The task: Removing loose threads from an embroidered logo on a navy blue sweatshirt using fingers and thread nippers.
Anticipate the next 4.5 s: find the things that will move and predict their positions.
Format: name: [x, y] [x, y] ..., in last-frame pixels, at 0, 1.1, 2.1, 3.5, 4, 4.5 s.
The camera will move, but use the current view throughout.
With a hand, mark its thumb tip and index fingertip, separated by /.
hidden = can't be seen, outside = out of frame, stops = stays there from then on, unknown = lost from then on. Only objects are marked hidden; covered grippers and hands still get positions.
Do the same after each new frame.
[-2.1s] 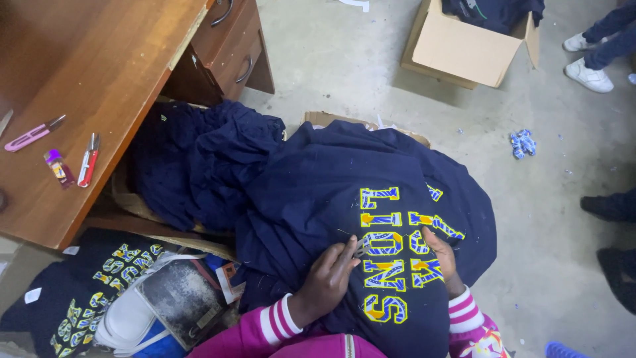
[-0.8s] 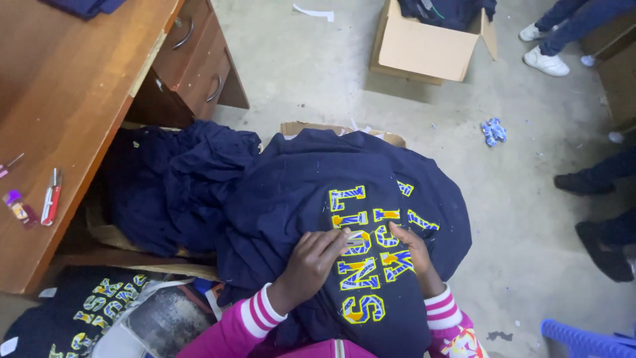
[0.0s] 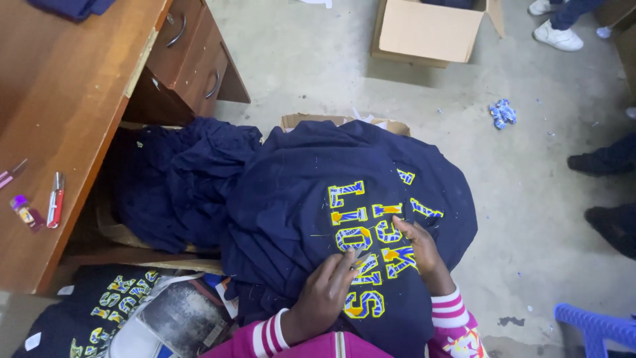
navy sweatshirt with ISK LIONS logo: [349, 216] [351, 215] [355, 214] [359, 215] [363, 196] [347, 171]
metal thread nippers: [360, 258] [356, 249] [361, 245] [378, 281] [377, 309] [353, 282]
left hand: [355, 273]/[354, 251] [354, 266]/[354, 247] [363, 258]/[362, 239] [370, 294]/[376, 276] [378, 326]/[380, 294] [357, 286]/[359, 270]
right hand: [398, 231]/[390, 221] [397, 241]/[398, 223] [380, 280]/[378, 239] [411, 274]/[409, 254] [407, 233]/[396, 222] [474, 258]/[458, 297]

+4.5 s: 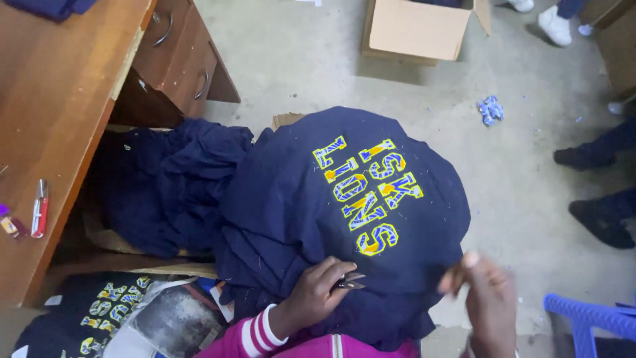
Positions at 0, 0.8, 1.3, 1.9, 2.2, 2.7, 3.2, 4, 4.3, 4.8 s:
navy sweatshirt with ISK LIONS logo: [341, 170] [340, 181] [348, 181] [353, 187] stops
metal thread nippers: [350, 281] [358, 295] [370, 252] [382, 259] [383, 260] [382, 261] [384, 261] [384, 265] [386, 266] [388, 260]
left hand: [354, 284]/[355, 269] [344, 291]/[356, 286] [365, 255]/[374, 243] [374, 260]/[382, 256] [374, 261]/[384, 256] [374, 262]/[383, 256] [376, 261]/[381, 260] [374, 265]/[384, 263] [375, 266]/[386, 264] [382, 265]/[392, 252]
right hand: [469, 254]/[454, 292] [382, 269]/[384, 252] [400, 257]/[398, 290] [403, 260]/[396, 280] [405, 262]/[402, 294] [403, 262]/[402, 295] [402, 263]/[407, 297] [403, 265]/[401, 254] [402, 264]/[405, 242] [401, 269]/[417, 244]

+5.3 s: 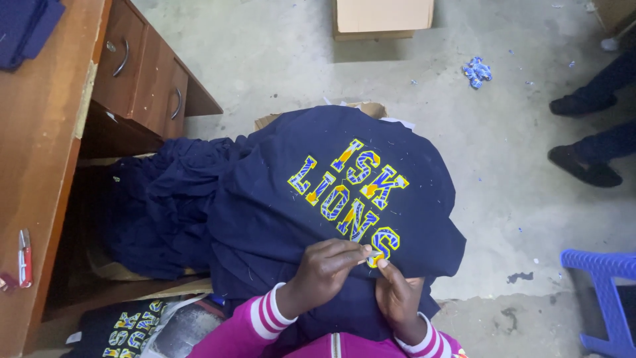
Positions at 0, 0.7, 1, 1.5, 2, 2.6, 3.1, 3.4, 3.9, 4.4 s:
navy sweatshirt with ISK LIONS logo: [321, 188] [318, 189] [320, 191] [321, 191] [323, 190] [322, 192] [322, 194] [319, 196] [318, 198] [315, 204]
metal thread nippers: [367, 257] [346, 247] [345, 253] [347, 254] [344, 252] [341, 256] [340, 261] [341, 259] [339, 256] [337, 251]
left hand: [360, 255]/[369, 256] [343, 258]/[346, 243] [342, 260]/[345, 247] [344, 263]/[342, 246] [340, 265]/[340, 249] [338, 266]/[336, 250] [334, 271]/[335, 257] [333, 270]/[336, 257] [334, 266]/[335, 253] [335, 259]/[331, 242]
right hand: [382, 258]/[397, 236] [380, 265]/[387, 244] [377, 265]/[393, 246] [380, 270]/[393, 254] [378, 269]/[397, 254] [375, 266]/[398, 254] [397, 259]/[395, 249] [397, 251]/[384, 235] [394, 256]/[380, 233] [375, 288]/[358, 249]

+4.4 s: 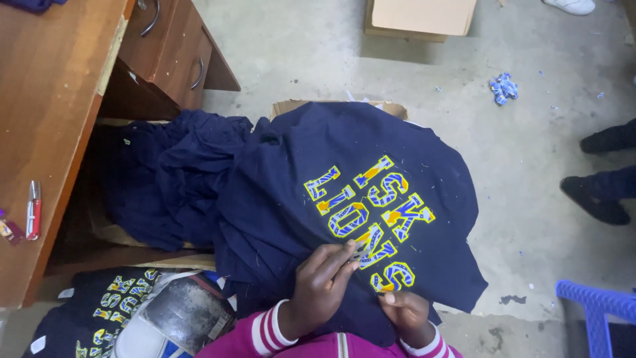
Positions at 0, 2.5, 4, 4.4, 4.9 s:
navy sweatshirt with ISK LIONS logo: [336, 199] [339, 193] [324, 221] [324, 221] [325, 216]
metal thread nippers: [359, 253] [354, 193] [335, 267] [329, 272] [315, 266]
left hand: [355, 259]/[354, 243] [353, 204]/[365, 194] [330, 268]/[345, 267] [329, 268]/[342, 265] [316, 260]/[329, 261]
right hand: [387, 294]/[373, 252] [345, 319]/[327, 277] [385, 290]/[377, 310] [353, 194]/[364, 148] [336, 216]/[314, 201]

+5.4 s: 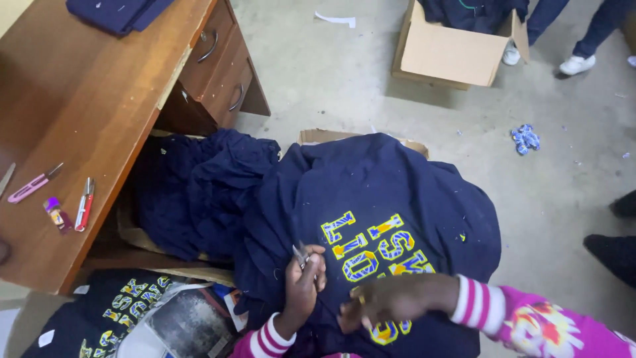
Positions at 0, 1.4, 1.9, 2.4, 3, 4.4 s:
metal thread nippers: [301, 257] [320, 248] [328, 241] [310, 230] [313, 236] [326, 234]
left hand: [315, 256]/[322, 254] [319, 256]/[320, 241] [326, 244]/[333, 236] [314, 237]/[314, 223] [312, 244]/[312, 227] [327, 241]/[329, 231]
right hand: [361, 323]/[341, 324] [333, 332]/[314, 303] [329, 330]/[311, 303] [347, 274]/[336, 260] [363, 249]/[345, 242] [341, 227]/[344, 223]

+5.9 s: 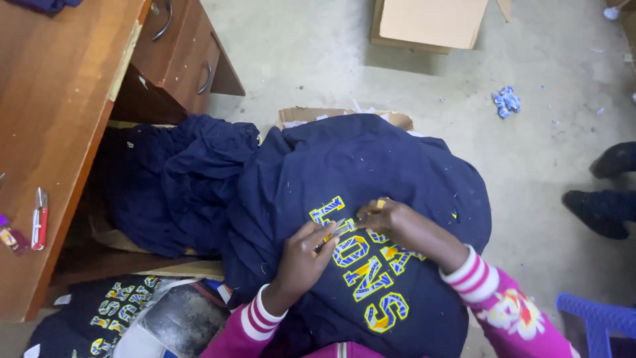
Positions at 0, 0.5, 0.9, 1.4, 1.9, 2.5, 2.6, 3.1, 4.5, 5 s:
navy sweatshirt with ISK LIONS logo: [339, 229] [343, 227] [346, 225] [349, 234] [343, 223] [361, 227] [360, 227] [360, 227] [369, 230] [372, 228]
metal thread nippers: [332, 232] [343, 233] [359, 225] [390, 257] [375, 213] [398, 221] [397, 219] [398, 218] [413, 230] [410, 224]
left hand: [335, 237]/[335, 223] [343, 238]/[345, 222] [358, 231]/[360, 223] [392, 266]/[397, 247] [376, 222]/[378, 206] [398, 229]/[405, 216] [399, 229]/[405, 214] [399, 227]/[404, 215] [411, 235]/[417, 222] [406, 230]/[413, 217]
right hand: [366, 228]/[357, 223] [384, 197]/[386, 206] [431, 178]/[423, 184] [408, 210]/[406, 213] [418, 205]/[414, 205] [410, 209]/[412, 206] [410, 209]/[411, 206] [410, 209]/[412, 206] [423, 198]/[428, 206] [423, 200]/[427, 205]

